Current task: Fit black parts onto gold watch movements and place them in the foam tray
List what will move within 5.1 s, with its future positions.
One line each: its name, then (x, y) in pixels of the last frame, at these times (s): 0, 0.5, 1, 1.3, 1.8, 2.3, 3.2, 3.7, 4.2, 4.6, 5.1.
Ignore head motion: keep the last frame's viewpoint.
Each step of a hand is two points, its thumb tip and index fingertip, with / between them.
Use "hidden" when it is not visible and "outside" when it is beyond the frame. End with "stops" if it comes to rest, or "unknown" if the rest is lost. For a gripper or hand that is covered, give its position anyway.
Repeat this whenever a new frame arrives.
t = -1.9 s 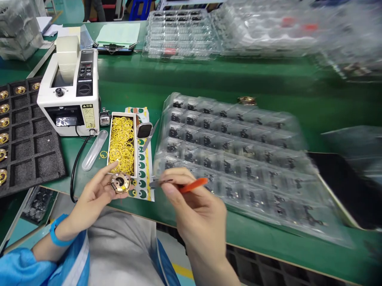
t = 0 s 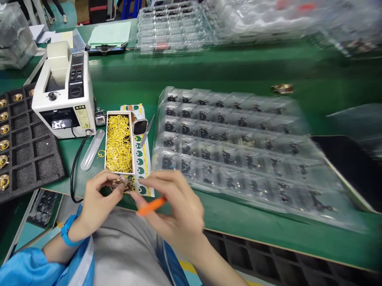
orange plastic pry stick: (154, 205) (148, 210) (148, 211) (146, 212) (144, 214) (159, 231) (160, 203) (188, 210) (183, 201) (180, 195) (168, 197)
gold watch case: (124, 184) (125, 191) (125, 193) (124, 194) (125, 192) (122, 202) (125, 194) (152, 187) (150, 194) (148, 200) (142, 202)
piece of clear tape: hidden hidden hidden hidden hidden hidden hidden hidden hidden (139, 194) (141, 210)
left hand: (125, 185)/(124, 186) (133, 190)/(131, 180) (134, 192)/(134, 180) (129, 191)/(134, 182) (133, 188)/(125, 184) (137, 206)/(125, 201) (119, 189)/(131, 184) (77, 147)/(80, 145) (75, 115)/(75, 122) (134, 188)/(125, 203) (139, 203)/(134, 216)
right hand: (140, 190)/(139, 191) (133, 186)/(129, 186) (133, 190)/(127, 190) (133, 191)/(128, 191) (132, 194)/(132, 193) (135, 199)/(128, 205) (132, 192)/(136, 213) (160, 195)/(153, 195) unknown

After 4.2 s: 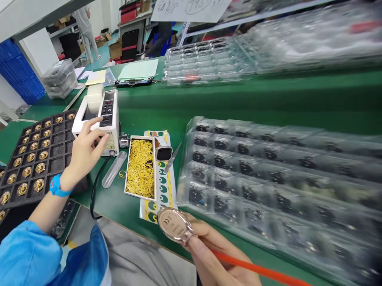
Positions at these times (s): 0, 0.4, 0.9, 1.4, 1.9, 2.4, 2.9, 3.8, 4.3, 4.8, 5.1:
orange plastic pry stick: (212, 240) (208, 232) (192, 230) (186, 226) (189, 226) (185, 222) (192, 225) (170, 123) (211, 100) (352, 181) (346, 227)
gold watch case: (173, 220) (180, 226) (170, 226) (161, 224) (161, 223) (156, 233) (151, 210) (161, 123) (172, 107) stops
gold watch case: hidden hidden hidden hidden hidden hidden hidden hidden hidden (54, 102) (70, 135)
piece of clear tape: hidden (159, 217) (161, 236) (158, 233) (157, 230) hidden hidden hidden hidden hidden hidden
left hand: (106, 137)/(105, 142) (154, 209)/(144, 223) (159, 228)/(153, 241) (152, 225)/(144, 236) (152, 211)/(155, 216) (174, 273)/(181, 230) (147, 201)/(147, 201) (86, 163)/(86, 154) (72, 118)/(69, 117) (56, 100)/(54, 98) (71, 131)/(68, 123)

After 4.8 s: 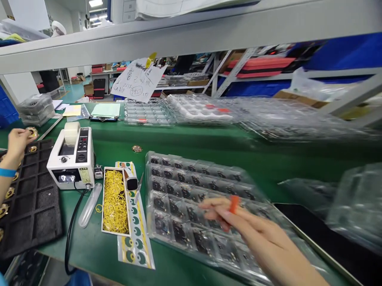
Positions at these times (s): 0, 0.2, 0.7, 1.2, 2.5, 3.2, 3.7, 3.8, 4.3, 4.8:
orange plastic pry stick: (232, 210) (238, 247) outside outside outside (142, 265) (138, 245) (132, 242) (323, 268) outside
gold watch case: (31, 133) (47, 175) (121, 244) (125, 243) (120, 252) (126, 252) (98, 230) (96, 230) (105, 232) (114, 236)
left hand: (33, 132)/(31, 130) (48, 171)/(46, 161) (120, 247)/(121, 230) (122, 246)/(125, 229) (133, 256)/(122, 247) (121, 266)/(131, 238) (103, 241)/(100, 219) (101, 239)/(97, 218) (109, 235)/(103, 217) (122, 241)/(114, 221)
right hand: (214, 205)/(204, 218) (219, 238)/(189, 241) (154, 273)/(144, 269) outside outside/(157, 281) (134, 248)/(129, 249) (129, 235)/(135, 253) (129, 233)/(133, 248) (291, 256)/(271, 248) unknown

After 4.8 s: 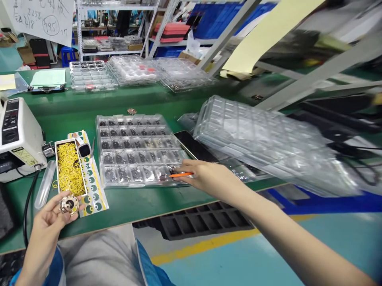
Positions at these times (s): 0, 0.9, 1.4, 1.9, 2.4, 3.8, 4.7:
orange plastic pry stick: (175, 181) (136, 241) (117, 205) (106, 202) (102, 200) hidden (101, 228)
gold watch case: (69, 205) (100, 210) (87, 211) (84, 212) (84, 211) (78, 218) (79, 221)
small black watch part: hidden (105, 222) (92, 211) (84, 214) (84, 212) hidden hidden
left hand: (75, 205)/(70, 191) (107, 214)/(104, 231) (88, 218)/(88, 196) (86, 221)/(84, 198) (86, 218)/(87, 197) (84, 212)/(75, 219) (85, 219)/(87, 209)

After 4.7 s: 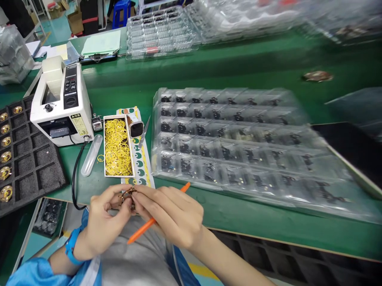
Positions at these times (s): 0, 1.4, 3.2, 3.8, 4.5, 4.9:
orange plastic pry stick: (156, 216) (163, 235) (190, 214) (169, 196) (162, 201) (159, 201)
gold watch case: (127, 199) (110, 199) (141, 212) (170, 210) (140, 206) (132, 206)
piece of clear tape: hidden hidden (60, 130) (147, 204) (140, 206) (137, 209)
left hand: (131, 199)/(135, 189) (132, 200)/(126, 205) (61, 128)/(61, 134) (138, 198)/(127, 214) (135, 203)/(129, 216) (132, 202)/(125, 215)
right hand: (139, 200)/(130, 198) (134, 203)/(130, 209) (153, 206)/(148, 216) (162, 199)/(152, 208) (154, 203)/(149, 214) (148, 203)/(147, 215)

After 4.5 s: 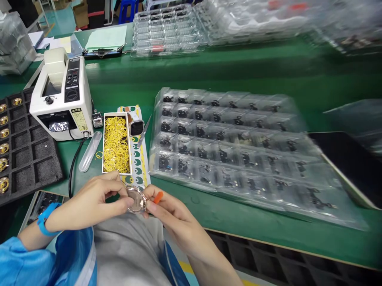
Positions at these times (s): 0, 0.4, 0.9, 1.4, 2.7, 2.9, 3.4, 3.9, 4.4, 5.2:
orange plastic pry stick: (158, 198) (154, 197) (156, 203) (156, 201) (138, 88) (167, 163) (164, 183) (159, 212) (158, 222) (151, 210)
gold watch case: (135, 199) (128, 199) (127, 199) (128, 210) (131, 80) (155, 68) stops
gold watch case: hidden hidden hidden hidden hidden hidden outside (104, 177) (113, 187) (116, 182)
piece of clear tape: (135, 202) (132, 205) (137, 217) hidden hidden hidden hidden hidden hidden hidden
left hand: (131, 199)/(124, 211) (128, 198)/(120, 210) (137, 201)/(142, 203) (147, 232)/(151, 196) (14, 119)/(14, 120) (17, 97)/(16, 99) outside (96, 175)/(102, 160) (109, 186)/(118, 171) (116, 185)/(117, 168)
right hand: (149, 199)/(143, 210) (144, 199)/(141, 211) (145, 204)/(141, 215) (143, 206)/(138, 215) (134, 97)/(138, 101) (162, 161)/(157, 165) unknown

